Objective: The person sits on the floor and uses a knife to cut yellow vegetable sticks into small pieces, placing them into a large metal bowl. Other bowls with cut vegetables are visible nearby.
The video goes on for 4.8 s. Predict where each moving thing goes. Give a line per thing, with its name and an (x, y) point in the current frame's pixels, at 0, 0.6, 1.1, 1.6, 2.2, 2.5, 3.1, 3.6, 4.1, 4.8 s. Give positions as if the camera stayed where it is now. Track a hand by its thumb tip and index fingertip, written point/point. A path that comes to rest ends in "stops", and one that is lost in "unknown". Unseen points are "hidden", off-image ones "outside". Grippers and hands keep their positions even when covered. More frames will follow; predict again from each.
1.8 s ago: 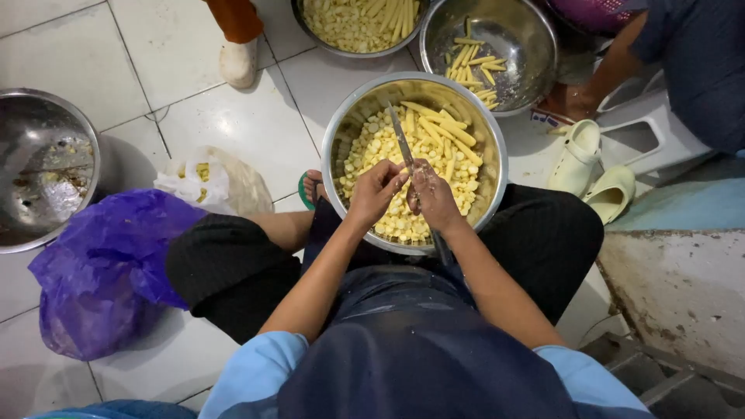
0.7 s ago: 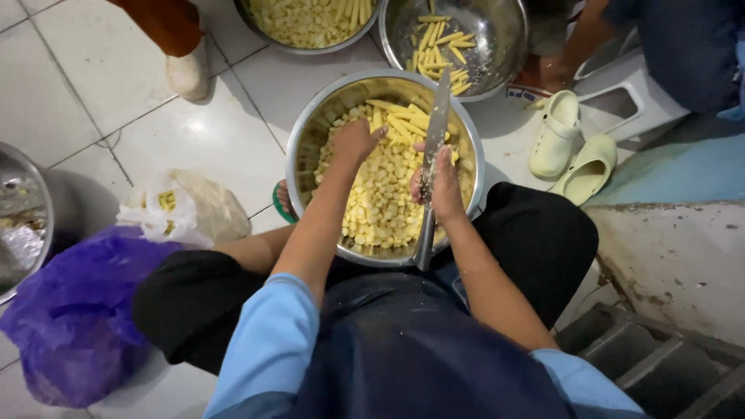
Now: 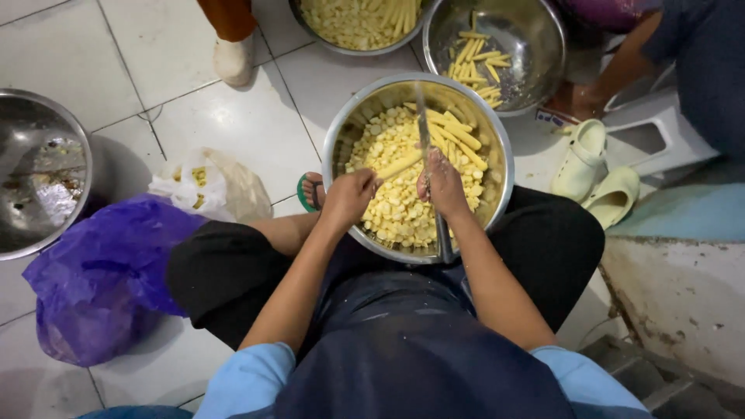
long kitchen knife: (430, 172) (421, 177) (421, 179) (422, 180) (412, 186) (417, 184) (413, 192) (413, 189) (416, 185) (412, 189)
baby corn cob: (397, 166) (392, 178) (397, 186) (400, 189) (392, 183) (394, 183) stops
left hand: (379, 183)/(373, 190) (374, 193)/(377, 194) (383, 197)/(386, 198) (387, 197)/(390, 199) (384, 189)/(387, 195) (384, 190)/(388, 196) (388, 185)/(392, 188) (395, 190)/(399, 194) (402, 188)/(403, 194) (399, 186)/(401, 193)
right hand: (434, 151)/(414, 151) (423, 165)/(408, 174) (421, 167)/(408, 176) (423, 166)/(409, 176) (410, 180)/(400, 171) (416, 181)/(407, 168) (408, 189)/(399, 179) (406, 183)/(401, 182) (413, 178)/(404, 180) (409, 186)/(399, 182)

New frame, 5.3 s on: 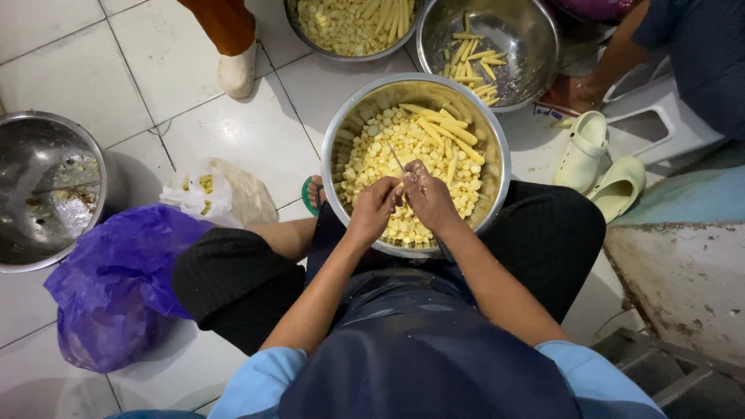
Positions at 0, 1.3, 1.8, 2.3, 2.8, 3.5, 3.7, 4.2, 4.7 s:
long kitchen knife: (412, 183) (416, 185) (427, 164) (328, 148) (335, 147) (474, 143) (501, 133) (558, 103) (606, 102)
left hand: (403, 186)/(405, 191) (423, 189)/(415, 195) (423, 228)/(417, 209) (342, 196)/(333, 184) (346, 198)/(335, 185) (393, 217)/(386, 201) (384, 193)/(378, 173) (433, 126)/(442, 123) (435, 136)/(442, 128)
right hand: (405, 176)/(400, 176) (418, 177)/(401, 206) (461, 139)/(411, 140) (372, 182)/(394, 147) (377, 193)/(387, 170) (456, 128)/(442, 118) (481, 111)/(461, 100) (544, 97)/(517, 91) (590, 102)/(556, 97)

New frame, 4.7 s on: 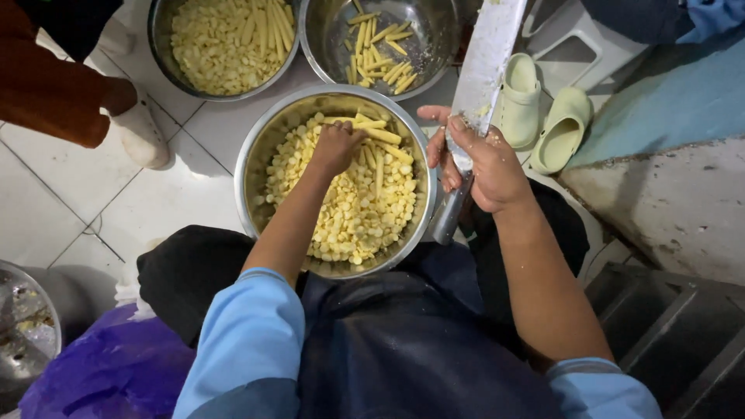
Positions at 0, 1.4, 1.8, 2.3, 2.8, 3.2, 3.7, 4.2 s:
long kitchen knife: (471, 111) (368, 143) (366, 146) (345, 162) (338, 159) (342, 157) (342, 159) (341, 163)
handful of baby corn cobs: (355, 128) (303, 183) (312, 192) (304, 195) stops
left hand: (357, 148)/(360, 138) (314, 184)/(298, 179) (318, 195)/(311, 192) (307, 199)/(303, 196) (306, 198)/(303, 195) (302, 196)/(299, 193) (306, 198)/(308, 201) (310, 199)/(313, 200)
right hand: (451, 119)/(423, 115) (344, 172)/(342, 166) (350, 180)/(348, 173) (354, 155)/(326, 160) (348, 149)/(332, 188) (349, 154)/(327, 165) (349, 156)/(329, 163) (347, 159)/(328, 175)

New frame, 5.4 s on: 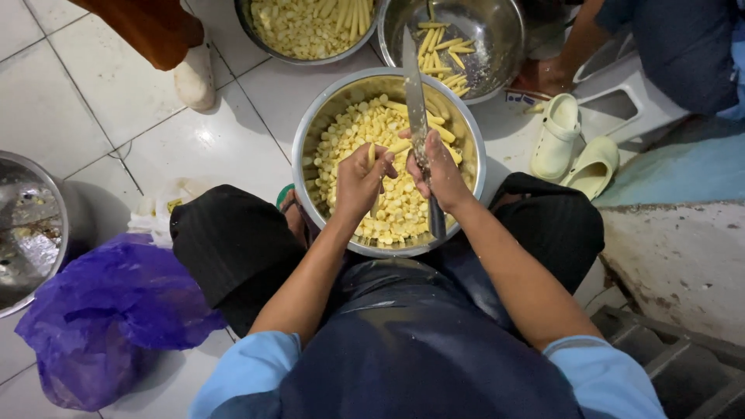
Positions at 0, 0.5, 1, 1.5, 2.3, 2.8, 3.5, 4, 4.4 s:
long kitchen knife: (420, 133) (416, 134) (409, 142) (401, 142) (407, 139) (405, 150) (409, 161) (422, 151) (439, 135)
left hand: (392, 155)/(391, 158) (399, 159)/(399, 161) (396, 156)/(396, 160) (396, 155)/(396, 155) (397, 157)/(398, 159) (405, 154)/(402, 159) (371, 139)/(366, 128) (373, 142)/(370, 138) (385, 158)/(382, 160)
right hand: (434, 129)/(400, 139) (429, 133)/(402, 147) (422, 140)/(402, 157) (412, 142)/(397, 147) (416, 142)/(399, 143) (418, 144)/(396, 159) (392, 171)/(398, 173) (403, 161)/(405, 162) (425, 139)/(421, 132)

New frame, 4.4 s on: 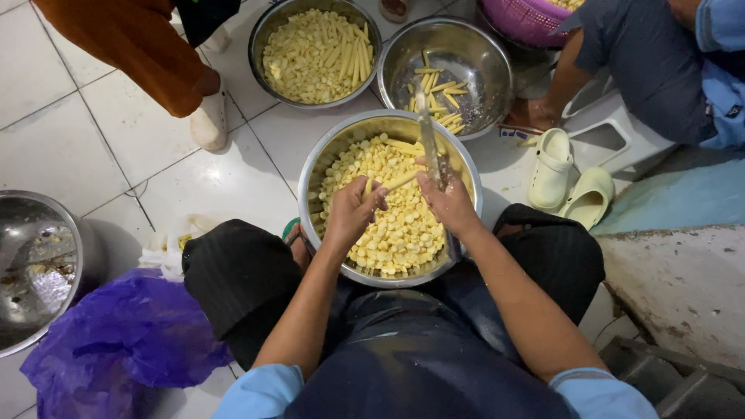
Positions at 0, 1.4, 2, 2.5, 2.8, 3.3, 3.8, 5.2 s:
long kitchen knife: (434, 169) (418, 179) (411, 179) (410, 179) (417, 179) (412, 177) (412, 172) (404, 186)
handful of baby corn cobs: (383, 186) (381, 186) (387, 187) (386, 184) (388, 186) (394, 188) (389, 187) (398, 203)
left hand: (385, 191)/(382, 193) (389, 183)/(387, 187) (394, 187)/(394, 188) (393, 186)/(390, 183) (394, 186)/(392, 185) (403, 189)/(402, 191) (399, 186)/(399, 188) (401, 206)/(379, 158)
right hand: (421, 173)/(418, 167) (423, 174)/(407, 171) (417, 179)/(405, 183) (419, 180)/(407, 176) (423, 175)/(409, 170) (424, 176)/(401, 181) (424, 176)/(400, 179) (402, 190)/(401, 197)

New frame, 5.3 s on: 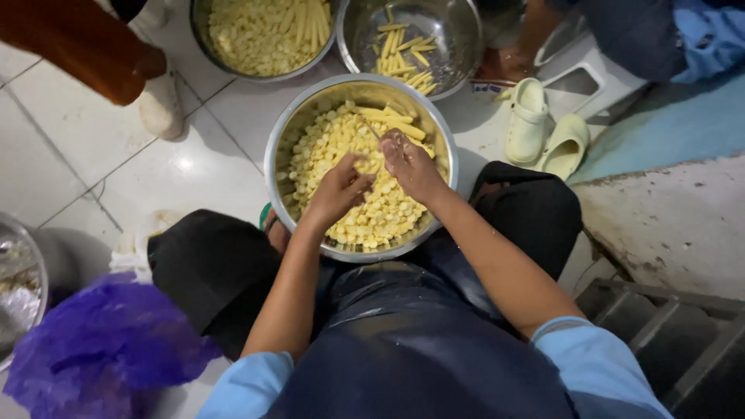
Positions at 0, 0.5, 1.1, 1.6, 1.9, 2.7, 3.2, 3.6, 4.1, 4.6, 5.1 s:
long kitchen knife: (385, 147) (388, 150) (396, 133) (383, 152) (377, 153) (378, 152) (374, 154) (373, 154) (368, 154) (381, 150) (370, 151)
handful of baby corn cobs: (362, 175) (362, 168) (361, 164) (360, 162) (361, 162) (370, 168) (357, 159) (361, 163) (364, 163) (370, 164) (362, 159)
left hand: (367, 177)/(366, 155) (358, 181)/(367, 160) (360, 173)/(358, 182) (366, 173)/(364, 177) (370, 169)/(368, 174) (377, 171)/(375, 176) (361, 166)/(364, 167) (365, 165)/(361, 182) (369, 164)/(366, 180) (374, 173)/(371, 175) (366, 165)/(362, 174)
right hand: (383, 143)/(381, 164) (382, 142)/(385, 174) (396, 133)/(387, 155) (380, 142)/(381, 178) (382, 145)/(368, 159) (377, 151)/(370, 153) (380, 150)/(364, 146) (381, 153)/(365, 150) (379, 155)/(364, 158) (383, 144)/(370, 154) (380, 157)/(368, 149)

